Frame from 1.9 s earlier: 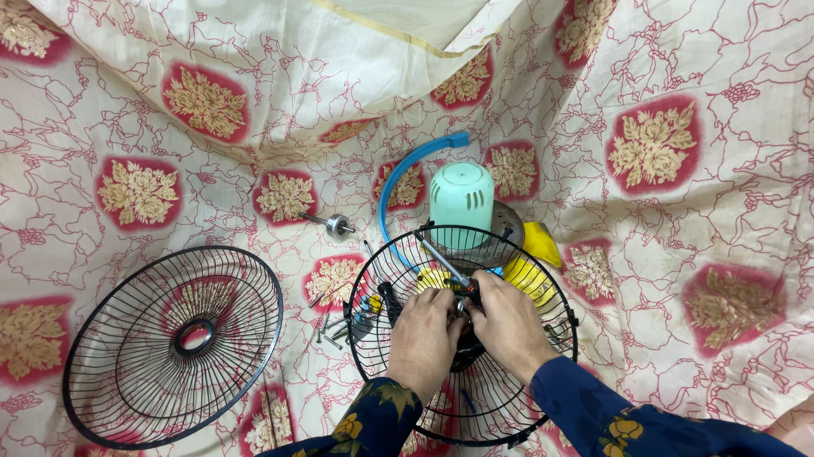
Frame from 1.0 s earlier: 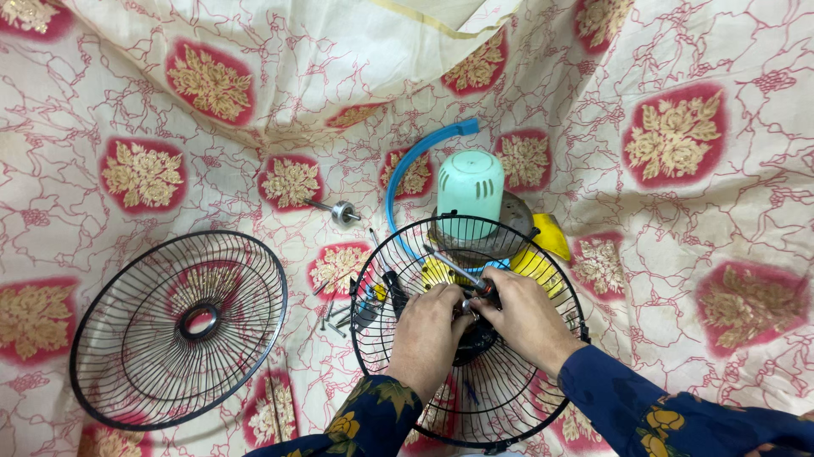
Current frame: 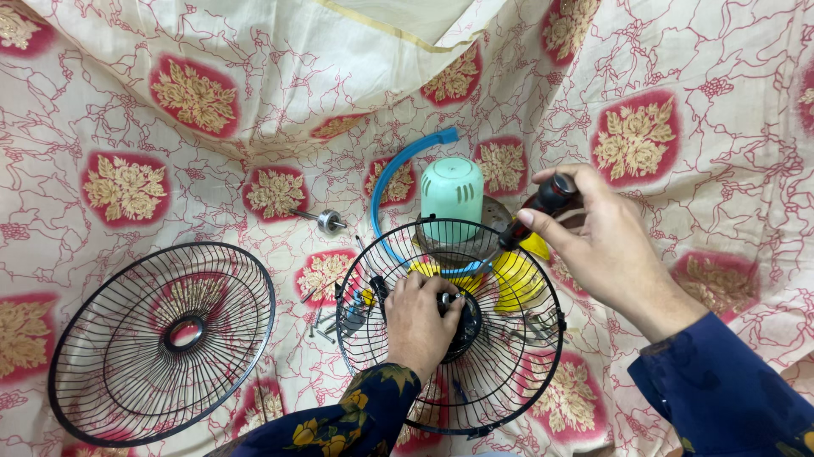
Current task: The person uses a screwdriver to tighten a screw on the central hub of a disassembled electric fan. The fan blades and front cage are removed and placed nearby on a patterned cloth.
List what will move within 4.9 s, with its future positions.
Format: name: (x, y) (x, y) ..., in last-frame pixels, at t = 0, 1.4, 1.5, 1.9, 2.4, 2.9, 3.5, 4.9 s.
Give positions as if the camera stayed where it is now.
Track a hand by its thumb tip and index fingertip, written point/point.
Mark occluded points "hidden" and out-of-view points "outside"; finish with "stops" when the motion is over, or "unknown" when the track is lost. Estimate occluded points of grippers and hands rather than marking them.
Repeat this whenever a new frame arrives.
red and black screwdriver: (519, 230) (476, 242) (484, 237) (491, 230) (473, 231) (473, 232) (465, 238) (476, 234)
right hand: (525, 217)/(542, 183) (462, 243)/(473, 211) (466, 236)/(483, 206) (473, 228)/(491, 204) (456, 236)/(462, 208) (455, 229)/(457, 214) (429, 194)/(453, 224) (453, 161)/(446, 174)

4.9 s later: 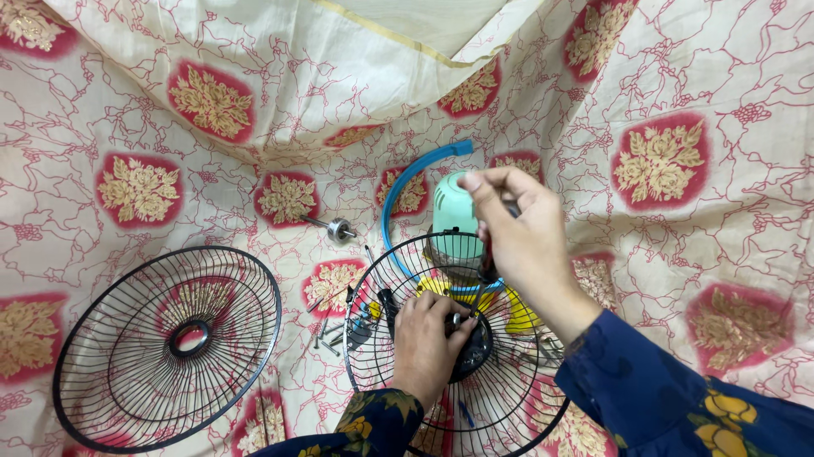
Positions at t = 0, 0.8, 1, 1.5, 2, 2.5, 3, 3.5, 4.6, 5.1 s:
red and black screwdriver: (491, 258) (494, 262) (504, 267) (502, 265) (558, 236) (538, 310) (492, 287) (478, 307) (486, 297) (487, 300)
right hand: (471, 181)/(463, 194) (465, 228)/(486, 225) (478, 259)/(503, 232) (495, 281)/(479, 245) (599, 257)/(580, 251) (512, 336)/(510, 333) (475, 317)/(494, 301) (485, 330)/(493, 305) (481, 324)/(489, 305) (481, 321)/(485, 299)

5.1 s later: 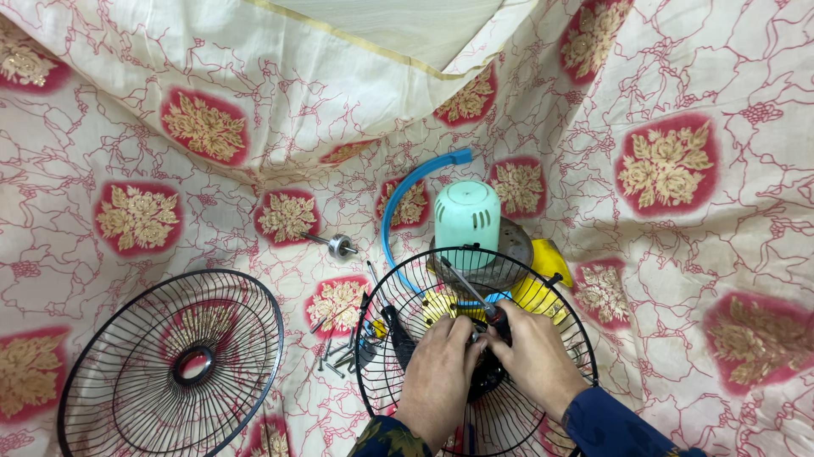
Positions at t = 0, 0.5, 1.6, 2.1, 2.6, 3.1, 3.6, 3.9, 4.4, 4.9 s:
red and black screwdriver: (493, 315) (491, 315) (488, 318) (522, 296) (553, 300) (532, 324) (535, 311) (523, 304) (519, 298) (502, 294)
right hand: (489, 337)/(492, 314) (486, 337)/(493, 320) (486, 339)/(491, 322) (507, 325)/(527, 307) (559, 297)/(566, 276) (530, 307)/(547, 279) (522, 296)/(541, 271) (501, 301)/(518, 277) (498, 298)/(515, 279) (478, 289)/(500, 272)

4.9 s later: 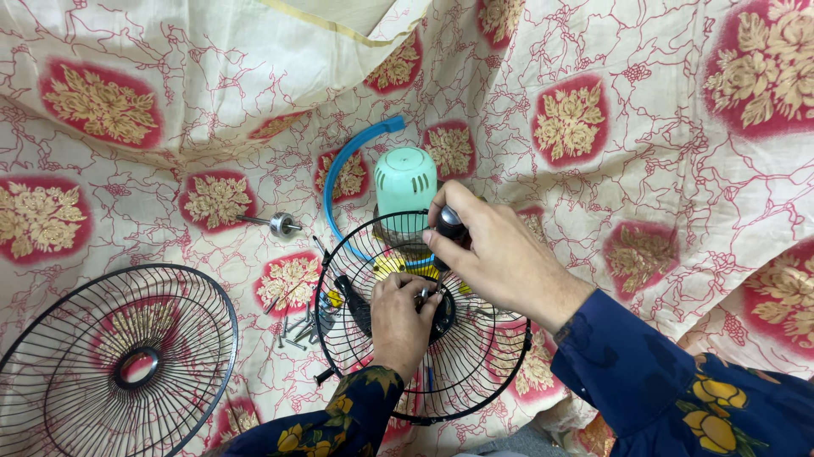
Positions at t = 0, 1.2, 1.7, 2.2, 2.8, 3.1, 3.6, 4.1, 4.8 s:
red and black screwdriver: (446, 239) (452, 222) (444, 216) (432, 219) (439, 224) (452, 225) (453, 229) (457, 250) (452, 241)
right hand: (425, 236)/(443, 219) (421, 221)/(437, 218) (415, 199)/(424, 222) (399, 211)/(417, 223) (407, 214)/(419, 229) (410, 194)/(435, 227) (411, 209)/(414, 212) (435, 158)/(445, 203) (423, 162)/(442, 203)

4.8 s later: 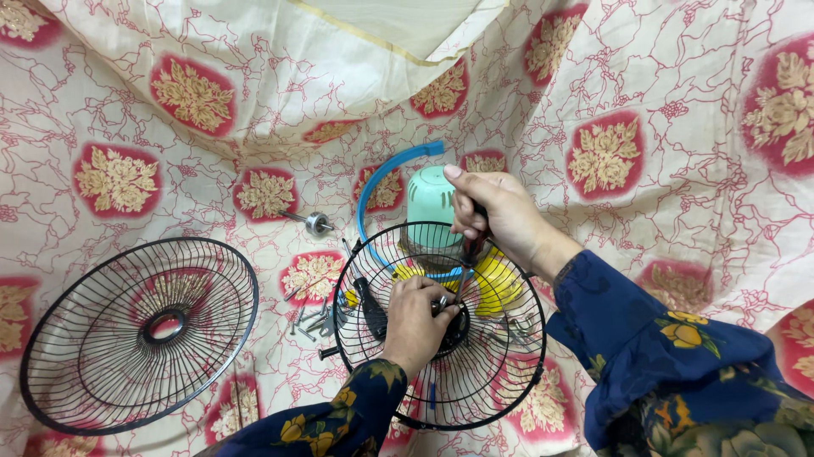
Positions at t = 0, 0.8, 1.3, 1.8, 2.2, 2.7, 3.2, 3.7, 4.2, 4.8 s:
red and black screwdriver: (472, 244) (468, 254) (470, 248) (461, 246) (474, 244) (478, 237) (486, 243) (484, 238) (487, 244) (490, 246)
left hand: (453, 310)/(449, 299) (445, 311)/(451, 300) (462, 319)/(449, 297) (454, 311)/(447, 298) (458, 294)/(455, 290) (458, 304)/(453, 292) stops
right hand: (454, 169)/(466, 208) (456, 159)/(453, 197) (454, 163)/(457, 201) (432, 181)/(413, 198) (450, 230)/(470, 211) (484, 245)/(463, 231) (474, 231)/(488, 219) (485, 252)/(463, 238) (478, 241)/(477, 229) (470, 232)/(488, 213)

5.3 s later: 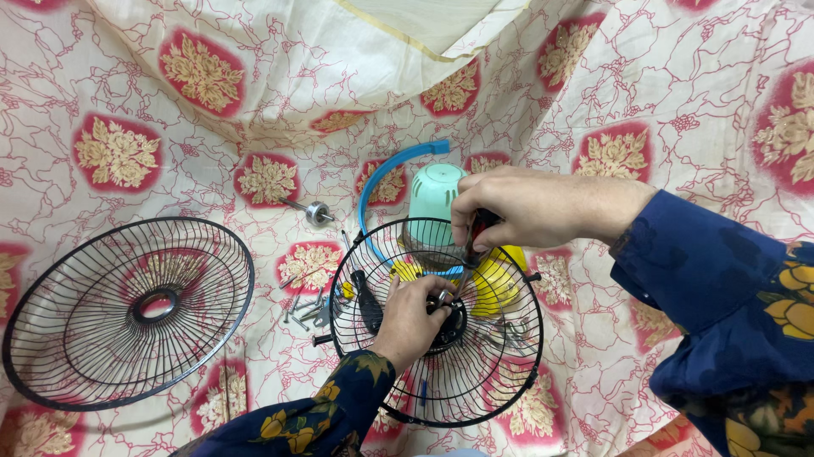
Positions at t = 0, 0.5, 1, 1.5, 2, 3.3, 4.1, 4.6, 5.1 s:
left hand: (446, 311)/(451, 292) (448, 311)/(451, 291) (455, 301)/(448, 299) stops
right hand: (480, 254)/(458, 240) (475, 255)/(458, 244) (450, 239)/(461, 225) (477, 244)/(452, 227) (453, 233)/(460, 213) (460, 216)/(478, 203) (484, 210)/(480, 200) (483, 223)/(466, 196) (452, 211)/(470, 193)

